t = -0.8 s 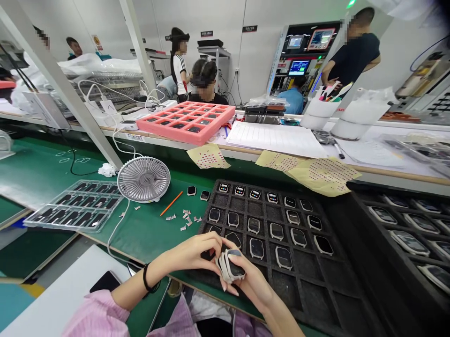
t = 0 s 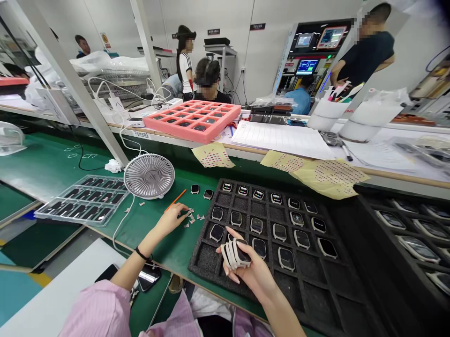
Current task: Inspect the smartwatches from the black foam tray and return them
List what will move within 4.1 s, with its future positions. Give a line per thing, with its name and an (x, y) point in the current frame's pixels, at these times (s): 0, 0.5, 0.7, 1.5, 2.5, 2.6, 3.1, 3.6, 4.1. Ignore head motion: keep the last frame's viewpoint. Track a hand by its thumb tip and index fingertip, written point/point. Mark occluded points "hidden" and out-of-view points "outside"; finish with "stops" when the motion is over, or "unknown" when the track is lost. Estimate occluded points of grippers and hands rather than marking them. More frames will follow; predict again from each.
stack of silver smartwatches: (236, 254) (238, 246) (244, 244) (254, 250) (244, 240) (243, 239) (234, 254) (225, 264) (216, 272)
left hand: (188, 214)/(189, 212) (201, 214)/(203, 214) (232, 230)/(237, 227) (242, 238)/(249, 237) (188, 227)/(191, 226) (191, 225)/(193, 225) (226, 254)/(229, 259) (221, 267)/(222, 262) (211, 248)/(207, 238)
right hand: (237, 242)/(228, 226) (245, 235)/(242, 216) (249, 241)/(258, 222) (255, 253)/(269, 231) (250, 233)/(250, 215) (249, 229)/(243, 215) (234, 238)/(223, 242) (226, 247)/(215, 261) (218, 258)/(206, 248)

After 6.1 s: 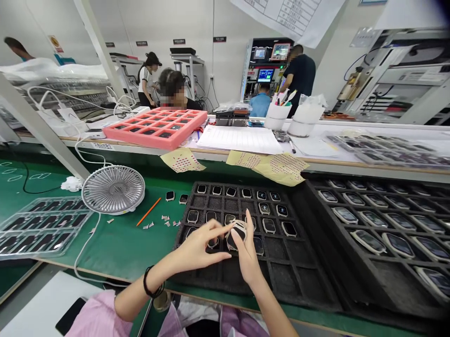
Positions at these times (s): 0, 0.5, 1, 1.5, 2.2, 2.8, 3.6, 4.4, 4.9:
stack of silver smartwatches: (237, 235) (239, 227) (250, 220) (283, 204) (299, 206) stops
left hand: (229, 255)/(235, 223) (238, 234)/(248, 219) (256, 232)/(257, 212) (260, 193)/(253, 188) (266, 191)/(277, 190) (263, 192)/(279, 194) (270, 200)/(285, 204) (251, 191)/(264, 194) (252, 189)/(263, 188)
right hand: (235, 230)/(247, 210) (241, 225)/(253, 203) (250, 220)/(245, 213) (279, 199)/(279, 195) (295, 200)/(297, 195) (296, 200)/(299, 196) stops

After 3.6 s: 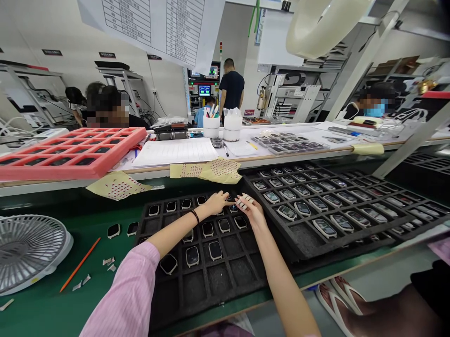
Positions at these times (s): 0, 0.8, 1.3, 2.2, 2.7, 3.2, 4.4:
stack of silver smartwatches: (245, 203) (245, 203) (244, 204) (244, 204) (241, 206) (240, 206) (187, 216)
left hand: (222, 205)/(236, 204) (205, 201)/(217, 200) (206, 198)/(216, 195) (206, 212)/(222, 212) (207, 210)/(219, 208) (182, 208)/(195, 196) (189, 223)/(192, 208)
right hand: (240, 199)/(243, 195) (239, 199)/(243, 195) (239, 200)/(242, 196) (239, 200)/(242, 196) (238, 202)/(240, 197) (236, 203)/(239, 198) (191, 207)/(192, 203)

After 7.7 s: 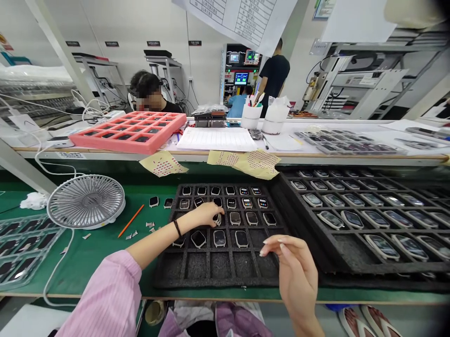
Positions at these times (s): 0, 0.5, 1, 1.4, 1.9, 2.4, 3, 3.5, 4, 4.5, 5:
stack of silver smartwatches: (217, 218) (237, 217) (237, 218) (233, 227) (207, 243) (210, 240) (208, 237) (210, 239) (212, 242) (196, 259) (205, 242)
left hand: (213, 224)/(223, 216) (235, 223)/(244, 216) (236, 225)/(241, 217) (230, 233)/(238, 215) (184, 235)/(185, 216) (149, 226)/(146, 227) (163, 221)/(162, 218) (196, 234)/(198, 232) (202, 246)/(199, 237) (186, 265)/(191, 247) (155, 234)/(153, 235)

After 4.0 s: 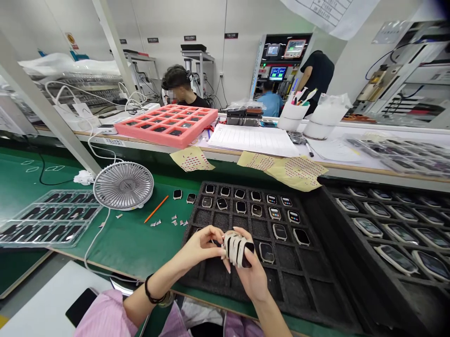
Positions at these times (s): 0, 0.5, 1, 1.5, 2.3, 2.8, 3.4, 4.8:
stack of silver smartwatches: (238, 250) (220, 264) (230, 247) (225, 248) (222, 262) (212, 277) (209, 269) (216, 263)
left hand: (228, 252)/(224, 241) (209, 267)/(213, 248) (177, 225)/(175, 226) (212, 256)/(210, 257) (213, 270)/(213, 270) (203, 291)/(196, 271) (187, 229)/(184, 228) (210, 260)/(215, 262)
right hand: (242, 246)/(234, 232) (222, 257)/(215, 235) (234, 239)/(230, 225) (227, 236)/(214, 227) (223, 245)/(213, 256) (210, 265)/(202, 269) (210, 256)/(199, 248) (216, 244)/(205, 257)

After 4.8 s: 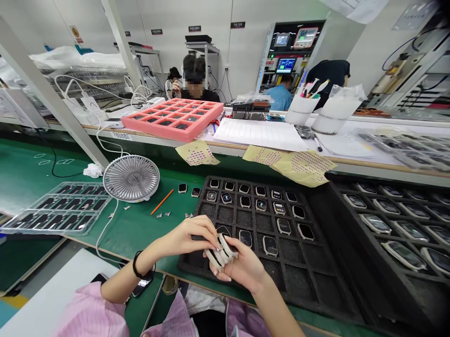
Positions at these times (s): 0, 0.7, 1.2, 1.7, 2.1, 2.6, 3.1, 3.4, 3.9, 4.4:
stack of silver smartwatches: (221, 253) (218, 259) (214, 256) (223, 244) (224, 241) (232, 238) (238, 235) (240, 234) (242, 232) (241, 228)
left hand: (216, 250)/(220, 252) (217, 260)/(218, 258) (208, 239)/(198, 233) (186, 215)/(188, 218) (186, 210)/(190, 211) (225, 233)/(227, 233) (230, 235)/(231, 237) (233, 247)/(235, 240) (235, 251)/(249, 221) (245, 235)/(250, 216)
right hand: (222, 235)/(211, 247) (219, 240)/(208, 256) (215, 243)/(206, 235) (225, 233)/(216, 220) (226, 232)/(220, 217) (232, 238)/(239, 218) (237, 238)/(250, 218) (239, 237)/(251, 217) (237, 229)/(253, 205) (247, 228)/(253, 202)

